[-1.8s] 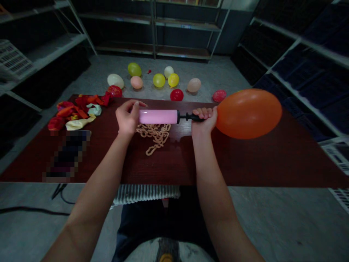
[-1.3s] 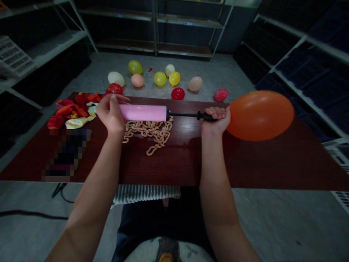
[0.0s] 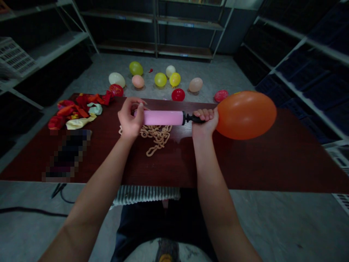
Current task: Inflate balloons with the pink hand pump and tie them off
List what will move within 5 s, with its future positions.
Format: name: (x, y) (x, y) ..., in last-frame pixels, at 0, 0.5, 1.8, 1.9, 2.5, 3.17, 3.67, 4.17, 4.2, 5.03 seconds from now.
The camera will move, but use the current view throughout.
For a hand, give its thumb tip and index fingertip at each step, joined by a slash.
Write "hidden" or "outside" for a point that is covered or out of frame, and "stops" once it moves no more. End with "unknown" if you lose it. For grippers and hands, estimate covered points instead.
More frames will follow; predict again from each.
pink hand pump: (165, 118) (147, 114) (162, 117) (158, 116) (155, 114) (173, 118) (148, 110) (142, 106) (143, 105) (166, 112)
orange balloon: (245, 115) (256, 119) (250, 111) (254, 112) (259, 113) (256, 115) (262, 120) (262, 120) (262, 120) (255, 119)
left hand: (143, 105)/(143, 104) (108, 97)/(117, 99) (141, 104)/(141, 106) (134, 101)/(134, 104) (113, 94)/(135, 102) (159, 113)/(156, 106) (122, 94)/(119, 94) (98, 90)/(118, 91) (98, 90)/(119, 91) unknown
right hand: (218, 103)/(211, 120) (225, 106)/(218, 120) (217, 105)/(213, 119) (221, 106)/(218, 120) (225, 105)/(219, 120) (221, 107)/(216, 120) (228, 108)/(223, 121) (227, 110)/(222, 122) (227, 111)/(222, 122) (220, 110)/(215, 122)

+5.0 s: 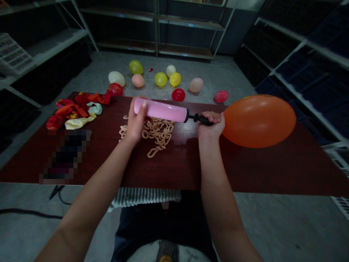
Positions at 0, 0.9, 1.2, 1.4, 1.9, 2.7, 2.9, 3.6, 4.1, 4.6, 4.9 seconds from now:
pink hand pump: (168, 112) (161, 111) (144, 107) (144, 106) (164, 110) (172, 114) (163, 111) (161, 110) (176, 116) (168, 114) (155, 111)
orange balloon: (258, 121) (266, 123) (272, 126) (271, 124) (269, 123) (265, 121) (268, 121) (274, 123) (261, 118) (263, 119) (269, 121)
right hand: (222, 111)/(218, 124) (231, 110)/(224, 122) (235, 110)/(228, 123) (235, 110)/(227, 123) (231, 111)/(225, 123) (228, 108)/(222, 122) (231, 109)/(225, 123) (234, 111)/(228, 124) (223, 108)/(217, 122) (225, 108)/(219, 122) (230, 110)/(223, 123)

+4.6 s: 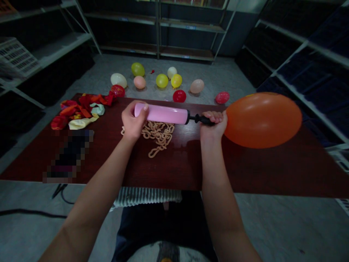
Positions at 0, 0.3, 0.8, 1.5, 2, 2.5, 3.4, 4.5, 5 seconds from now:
pink hand pump: (168, 115) (156, 111) (161, 112) (172, 116) (153, 113) (151, 110) (174, 116) stops
orange balloon: (263, 119) (269, 122) (268, 122) (256, 117) (263, 118) (267, 119) (263, 121) (263, 118) (260, 117)
left hand: (148, 105)/(146, 108) (127, 97)/(134, 107) (132, 103)/(140, 105) (149, 107)/(151, 109) (121, 96)/(125, 113) unknown
right hand: (225, 108)/(220, 123) (230, 111)/(224, 123) (227, 111)/(222, 124) (218, 110)/(214, 122) (223, 109)/(220, 122) (226, 111)/(222, 123) (223, 109)/(218, 122) stops

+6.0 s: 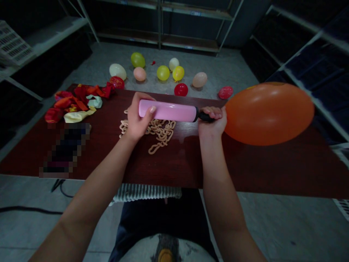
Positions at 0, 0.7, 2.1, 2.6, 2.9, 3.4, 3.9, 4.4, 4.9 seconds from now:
pink hand pump: (176, 111) (152, 106) (151, 106) (169, 111) (171, 113) (153, 108) (169, 112) (169, 113) (152, 109)
orange balloon: (269, 114) (281, 120) (281, 120) (276, 115) (268, 114) (282, 120) (276, 117) (268, 114) (274, 117)
left hand: (154, 109)/(152, 103) (110, 87)/(128, 97) (107, 89)/(128, 97) (138, 101)/(149, 94) (143, 98)/(151, 105) (118, 91)/(130, 99) (141, 101)/(135, 70) (142, 96)/(148, 91) (120, 89)/(126, 88)
right hand: (225, 104)/(220, 118) (234, 107)/(227, 120) (233, 106)/(225, 120) (229, 102)/(221, 120) (222, 105)/(216, 119) (231, 107)/(225, 120) (225, 106)/(219, 120) (223, 101)/(215, 119) (226, 106)/(222, 120)

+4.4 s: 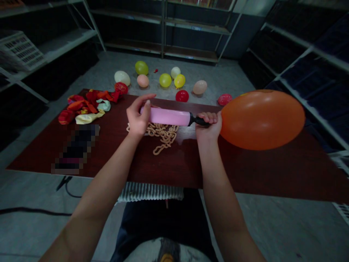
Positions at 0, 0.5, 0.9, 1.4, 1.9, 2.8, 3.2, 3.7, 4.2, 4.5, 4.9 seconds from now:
pink hand pump: (173, 117) (157, 113) (176, 117) (180, 119) (190, 113) (167, 110) stops
orange balloon: (262, 119) (268, 121) (270, 112) (294, 119) hidden outside hidden outside outside hidden hidden
left hand: (149, 101)/(154, 97) (130, 95)/(135, 94) (156, 105)/(156, 105) (164, 112)/(166, 113) (182, 131)/(179, 117) (175, 120)/(169, 113) stops
right hand: (222, 107)/(215, 123) (225, 111)/(221, 124) (226, 105)/(219, 122) (242, 100)/(229, 120) outside/(295, 45) (163, 36)/(173, 61) outside (165, 28)/(175, 56) (164, 26)/(175, 57) outside/(187, 11) (174, 6)/(183, 47)

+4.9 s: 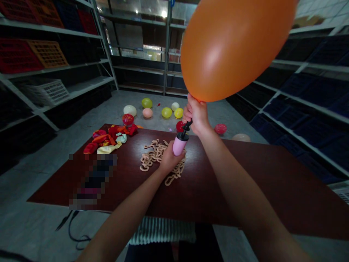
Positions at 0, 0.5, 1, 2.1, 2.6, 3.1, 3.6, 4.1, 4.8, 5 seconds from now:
pink hand pump: (179, 145) (178, 146) (179, 146) (179, 146) (180, 148) (179, 146) (180, 147) (180, 147) (188, 146) (185, 146)
orange balloon: (236, 42) (215, 47) (255, 18) (220, 42) outside (220, 66) (208, 77) (224, 76) outside (339, 107)
right hand: (187, 90)/(193, 108) (181, 96)/(188, 114) (193, 67)/(201, 91) (184, 92)/(191, 112) (192, 77)/(200, 101) (179, 99)/(186, 117) (188, 77)/(194, 97) (191, 81)/(196, 100) (242, 102)/(235, 126) (266, 109)/(254, 132)

